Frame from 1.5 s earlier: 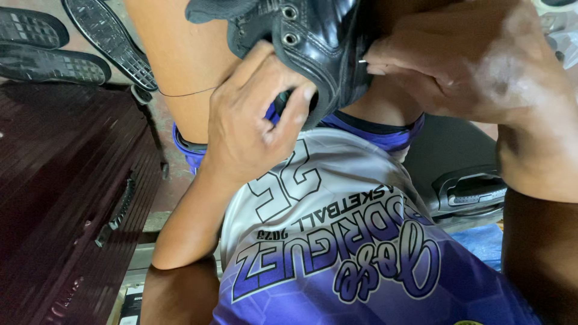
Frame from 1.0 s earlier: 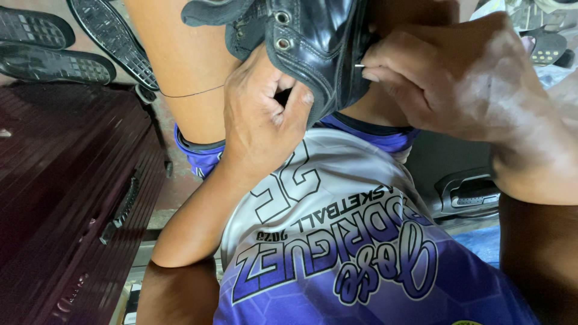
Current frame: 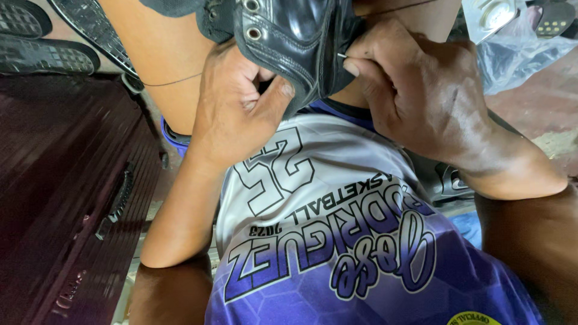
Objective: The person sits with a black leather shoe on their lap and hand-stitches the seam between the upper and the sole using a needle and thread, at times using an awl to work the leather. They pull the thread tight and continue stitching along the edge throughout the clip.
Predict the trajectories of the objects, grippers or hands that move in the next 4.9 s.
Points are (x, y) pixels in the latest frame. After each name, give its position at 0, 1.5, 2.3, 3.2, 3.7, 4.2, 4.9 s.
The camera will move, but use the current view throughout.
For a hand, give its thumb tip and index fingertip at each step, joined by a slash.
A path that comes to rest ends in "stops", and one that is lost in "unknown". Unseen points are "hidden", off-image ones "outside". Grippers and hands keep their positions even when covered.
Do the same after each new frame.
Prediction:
black leather shoe: (289, 38) (289, 33) (282, 34) (292, 48) (293, 55) (298, 49) (291, 58)
stitching awl: (344, 56) (349, 52) (349, 56) (352, 47) (359, 42) (357, 49) (339, 55)
black thread: (176, 81) (178, 85) (177, 84) (139, 96) (155, 105) (159, 99) (165, 95)
left hand: (289, 75)/(274, 83) (291, 68)/(277, 80) (284, 59)/(282, 61) (233, 68)/(228, 68) (284, 76)/(268, 67) (271, 71)/(266, 65) (269, 66)/(268, 47)
right hand: (363, 56)/(372, 65) (356, 65)/(399, 59) (386, 66)/(378, 58) (381, 62)/(371, 47) (372, 51)/(367, 41) (375, 62)/(366, 51) (363, 71)/(363, 65)

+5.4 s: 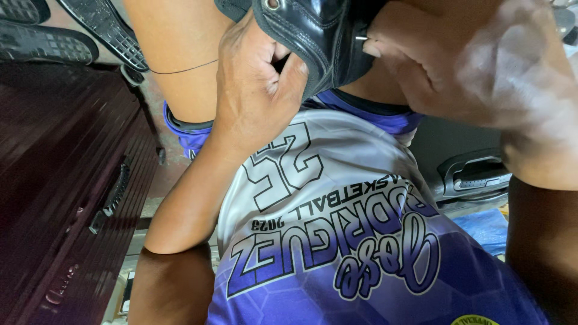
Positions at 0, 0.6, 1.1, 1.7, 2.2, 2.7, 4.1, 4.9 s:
black leather shoe: (316, 34) (310, 42) (309, 44) (312, 43) (310, 49) (319, 47) stops
stitching awl: (365, 38) (357, 47) (357, 45) (353, 47) (354, 52) (362, 49) stops
black thread: (186, 70) (188, 72) (186, 74) (184, 73) (187, 77) (192, 72) (181, 71) (178, 79)
left hand: (302, 49)/(297, 39) (298, 62)/(299, 58) (296, 42)/(292, 38) (301, 44)/(302, 48) (304, 54)/(305, 54) (301, 60)/(294, 51) (291, 61)/(287, 59) (281, 41)/(285, 22)
right hand: (407, 41)/(394, 45) (382, 52)/(390, 60) (397, 50)/(384, 58) (381, 48)/(382, 58) (374, 55)/(382, 66) (392, 56)/(383, 58) (381, 46)/(381, 53) (377, 52)/(379, 51)

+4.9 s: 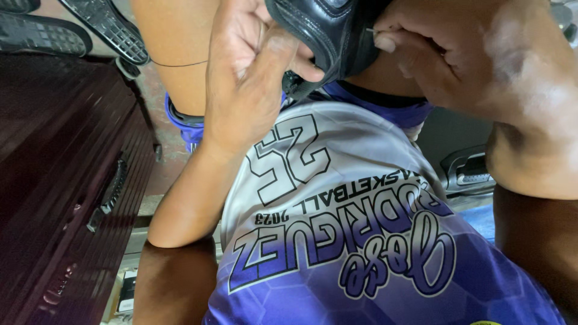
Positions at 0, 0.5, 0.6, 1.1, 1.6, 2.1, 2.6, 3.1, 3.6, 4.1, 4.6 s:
black leather shoe: (327, 32) (326, 30) (326, 29) (323, 33) (321, 35) (326, 33) (314, 33) (311, 41) (320, 40) (325, 36) (323, 31)
stitching awl: (372, 31) (372, 31) (371, 32) (368, 34) (367, 36) (371, 31) (363, 36) (360, 46) (368, 42) (370, 39) (367, 30)
left hand: (290, 24)/(295, 3) (309, 29)/(299, 27) (312, 30)/(301, 30) (304, 46)/(297, 45) (307, 47)/(306, 46) (307, 24)/(300, 44) (307, 29)/(316, 32) (302, 46)/(302, 51) (306, 49)/(293, 40) (302, 37)/(295, 19) (283, 20)/(275, 16)
right hand: (391, 37)/(393, 36) (394, 35)/(396, 40) (393, 37)/(395, 42) (382, 34)/(386, 51) (382, 40)/(386, 52) (394, 35)/(399, 45) (384, 36)/(395, 54) (372, 48)/(386, 63) (387, 49)/(388, 54) (397, 47)/(388, 48) (412, 38)/(404, 36)

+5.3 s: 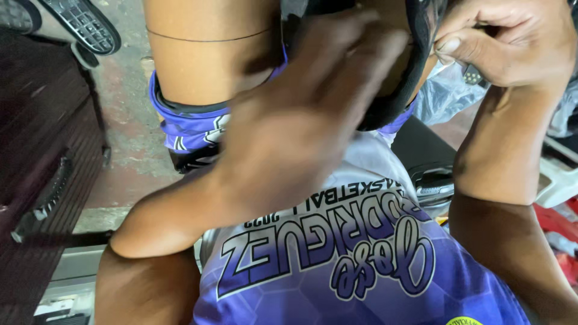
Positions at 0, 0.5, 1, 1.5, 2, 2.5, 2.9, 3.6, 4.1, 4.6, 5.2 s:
black leather shoe: (402, 41) (359, 46) (349, 50) (350, 52) (331, 47) (333, 43) (329, 45) (317, 49) stops
stitching awl: (435, 43) (401, 58) (396, 68) (395, 65) (386, 70) (386, 72) (386, 72) (369, 78) stops
black thread: (212, 41) (212, 43) (215, 46) (209, 44) (204, 43) (207, 41) (201, 44) (198, 49) (195, 50) (197, 51) (200, 49)
left hand: (343, 74)/(359, 40) (336, 82)/(329, 76) (322, 74)/(326, 73) (284, 57)/(292, 61) (309, 60)/(316, 52) (315, 72)/(314, 62) (311, 55)/(321, 20) (310, 52)/(313, 59) (312, 64)/(315, 57) (310, 72)/(312, 72) (315, 67)/(316, 68)
right hand: (436, 42)/(442, 45) (416, 59)/(414, 61) (406, 74)/(404, 68) (405, 70)/(398, 64) (391, 78)/(393, 69) (388, 82)/(392, 70) (388, 82)/(391, 71) (377, 83)/(384, 80) (375, 87)/(382, 83) (378, 82)/(382, 82) (378, 84)/(381, 85)

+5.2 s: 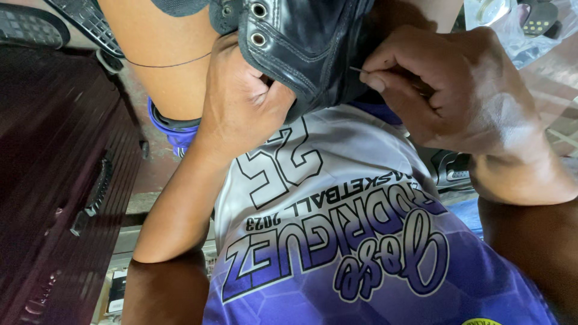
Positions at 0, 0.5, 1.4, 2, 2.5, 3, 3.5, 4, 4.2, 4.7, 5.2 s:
black leather shoe: (298, 43) (297, 44) (311, 43) (315, 46) (302, 35) (295, 37) (295, 35) (303, 36) (305, 34) (299, 36) (290, 35)
stitching awl: (360, 70) (358, 75) (363, 66) (365, 70) (363, 65) (367, 63) (375, 65) (371, 58) (363, 59) (363, 72) (362, 84)
black thread: (172, 65) (176, 64) (183, 61) (185, 62) (190, 61) (197, 63) (196, 60) (193, 64) (195, 67) (197, 64) (195, 62)
left hand: (298, 62)/(299, 63) (302, 60)/(306, 57) (302, 66)/(293, 69) (296, 69)/(294, 54) (293, 73)/(284, 77) (296, 72)/(304, 64) (295, 74)/(303, 63) (306, 78)/(305, 80) (309, 76)/(312, 75) (301, 77)/(314, 64) (289, 81)/(307, 49)
right hand: (374, 71)/(377, 72) (371, 78)/(381, 71) (375, 72)/(384, 60) (378, 79)/(386, 72) (361, 77)/(386, 76) (359, 86)/(403, 69) (388, 86)/(402, 75) (393, 78)/(397, 64) (397, 77)/(401, 62) (377, 86)/(405, 41) (369, 101)/(412, 75)

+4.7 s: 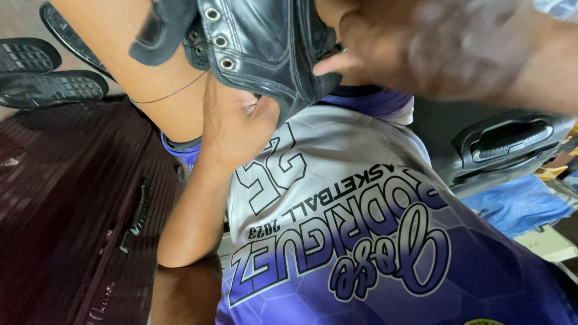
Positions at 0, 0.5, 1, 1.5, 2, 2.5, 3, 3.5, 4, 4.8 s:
black leather shoe: (260, 50) (254, 50) (248, 49) (220, 31) (165, 10) (16, 23) (3, 51) outside outside outside
stitching awl: (322, 71) (326, 83) (323, 60) (320, 30) (291, 20) (258, 81) (99, 179) (24, 274) hidden outside
black thread: (172, 94) (172, 92) (163, 93) (271, 38) (232, 28) outside (94, 33) outside outside outside
left hand: (271, 87)/(280, 72) (263, 91)/(273, 59) (258, 84)/(266, 61) (232, 61)/(244, 62) (185, 57)/(196, 67) (102, 99)/(101, 59) (79, 111)/(9, 45) (27, 150)/outside outside outside
right hand: (351, 80)/(370, 31) (337, 98)/(373, 64) (361, 78)/(377, 81) (349, 46)/(346, 29) (333, 23)/outside (304, 92)/(257, 75) (221, 128)/(91, 223) (189, 180)/outside unknown

